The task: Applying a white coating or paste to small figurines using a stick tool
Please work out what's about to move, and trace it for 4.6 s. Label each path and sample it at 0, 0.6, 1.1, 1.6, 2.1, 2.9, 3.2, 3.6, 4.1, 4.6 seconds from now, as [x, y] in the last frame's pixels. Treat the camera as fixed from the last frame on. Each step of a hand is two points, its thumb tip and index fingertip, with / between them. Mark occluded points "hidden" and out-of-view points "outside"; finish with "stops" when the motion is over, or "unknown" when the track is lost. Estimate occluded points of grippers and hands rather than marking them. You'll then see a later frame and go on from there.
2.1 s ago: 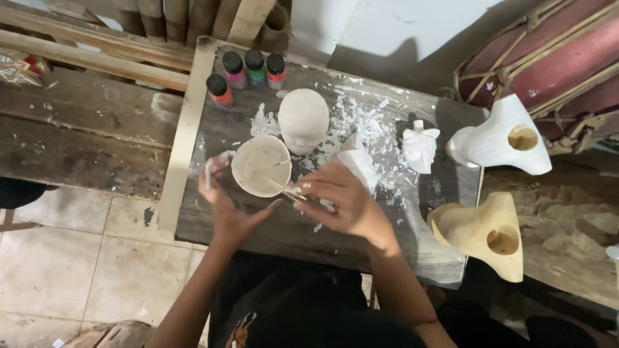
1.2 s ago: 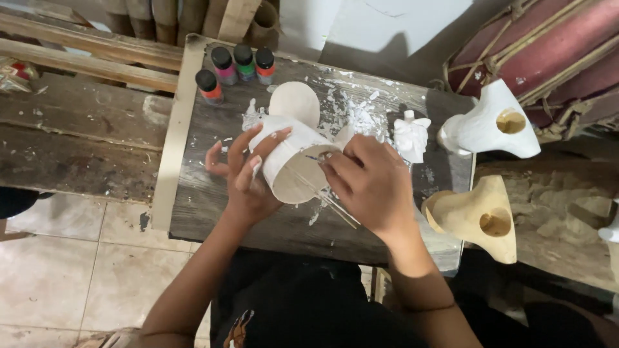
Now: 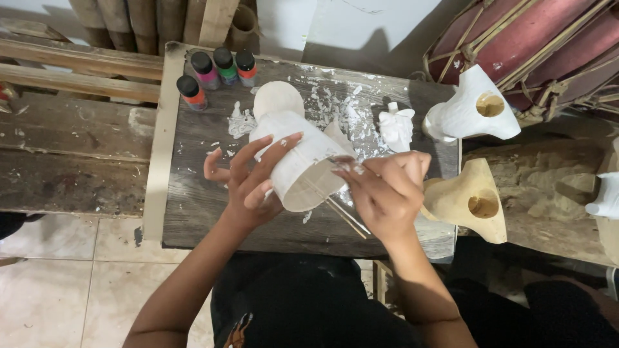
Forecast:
white plastic cup: [301, 161] [296, 162] [277, 164] [268, 162] [257, 161] stops
thin blue-handled brush: [339, 164] [361, 168] [385, 165] [369, 157] [354, 158] [356, 142] [352, 155] [358, 149] [367, 155] [371, 164]
left hand: [309, 172]/[274, 178] [315, 180]/[262, 160] [300, 189]/[257, 144] [291, 187]/[247, 145] [286, 187]/[231, 150] [279, 194]/[202, 177] [281, 195]/[207, 176] [283, 194]/[218, 168] [285, 188]/[221, 158] [290, 181]/[225, 151]
right hand: [344, 166]/[347, 173] [409, 164]/[405, 167] [432, 166]/[429, 167] [400, 158]/[397, 162] [368, 161]/[371, 167] [369, 141]/[370, 150] [365, 155]/[367, 164] [374, 149]/[375, 160] [384, 156]/[384, 164] [390, 165]/[389, 173]

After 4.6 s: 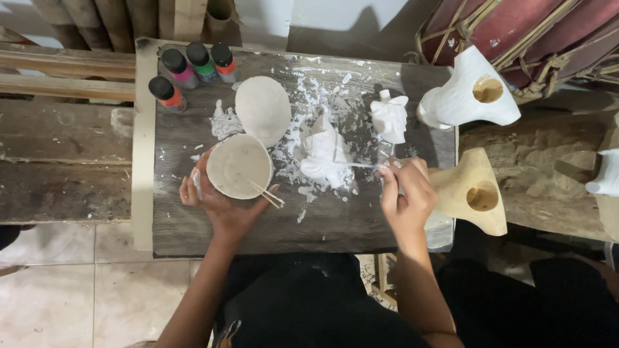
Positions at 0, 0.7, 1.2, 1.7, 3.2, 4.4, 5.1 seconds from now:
white plastic cup: [239, 167] [239, 167] [239, 167] [255, 179] [319, 167] [248, 172] [240, 175]
thin blue-handled brush: [362, 165] [347, 158] [337, 148] [375, 147] [355, 179] [367, 155] [363, 159]
left hand: [279, 185]/[206, 160] [273, 190]/[206, 167] [272, 193]/[206, 167] [280, 190]/[213, 176] [333, 174]/[284, 190] [269, 193]/[219, 161] [272, 190]/[207, 169]
right hand: [383, 164]/[381, 172] [369, 158]/[363, 163] [346, 147]/[350, 157] [415, 144]/[418, 145] [374, 185]/[364, 190] [403, 161]/[396, 159] [398, 161]/[390, 159]

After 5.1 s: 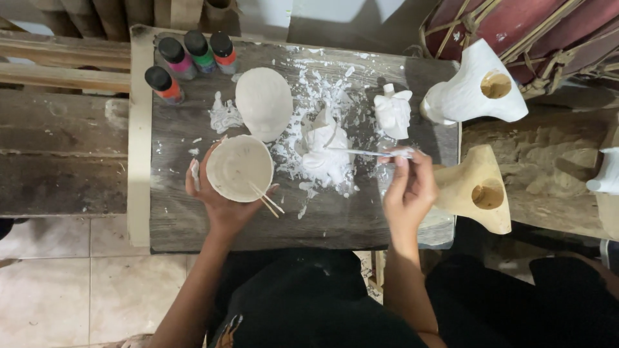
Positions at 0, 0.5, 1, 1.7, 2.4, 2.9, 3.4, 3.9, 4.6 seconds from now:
thin blue-handled brush: [368, 153] [366, 152] [367, 155] [367, 139] [355, 130] [362, 129] [367, 135] [364, 131] [374, 140]
left hand: [272, 184]/[206, 162] [277, 195]/[201, 163] [314, 224]/[328, 249] [317, 192]/[309, 171] [313, 179]/[298, 159] [310, 177]/[300, 163] [309, 177]/[302, 165] [309, 176]/[302, 168] [309, 176]/[303, 176]
right hand: [403, 155]/[395, 152] [399, 154]/[392, 151] [398, 157]/[392, 154] [399, 139]/[390, 139] [391, 128]/[381, 128] [399, 128]/[389, 128] [402, 134]/[392, 133] [401, 131]/[392, 132] [412, 138]/[400, 137]

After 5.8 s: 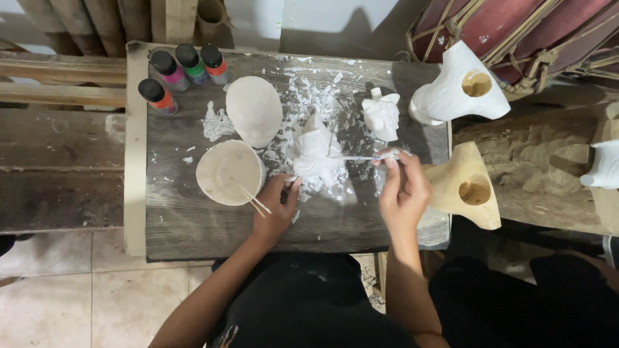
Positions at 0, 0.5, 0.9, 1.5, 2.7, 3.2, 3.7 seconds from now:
thin blue-handled brush: [362, 158] [358, 164] [353, 160] [355, 160] [351, 177] [353, 180] [356, 179]
right hand: [393, 157]/[385, 156] [388, 161]/[378, 161] [383, 162]/[375, 160] [386, 159]/[378, 159] [379, 175]/[370, 174] [379, 180]/[371, 178] [388, 185]/[385, 179]

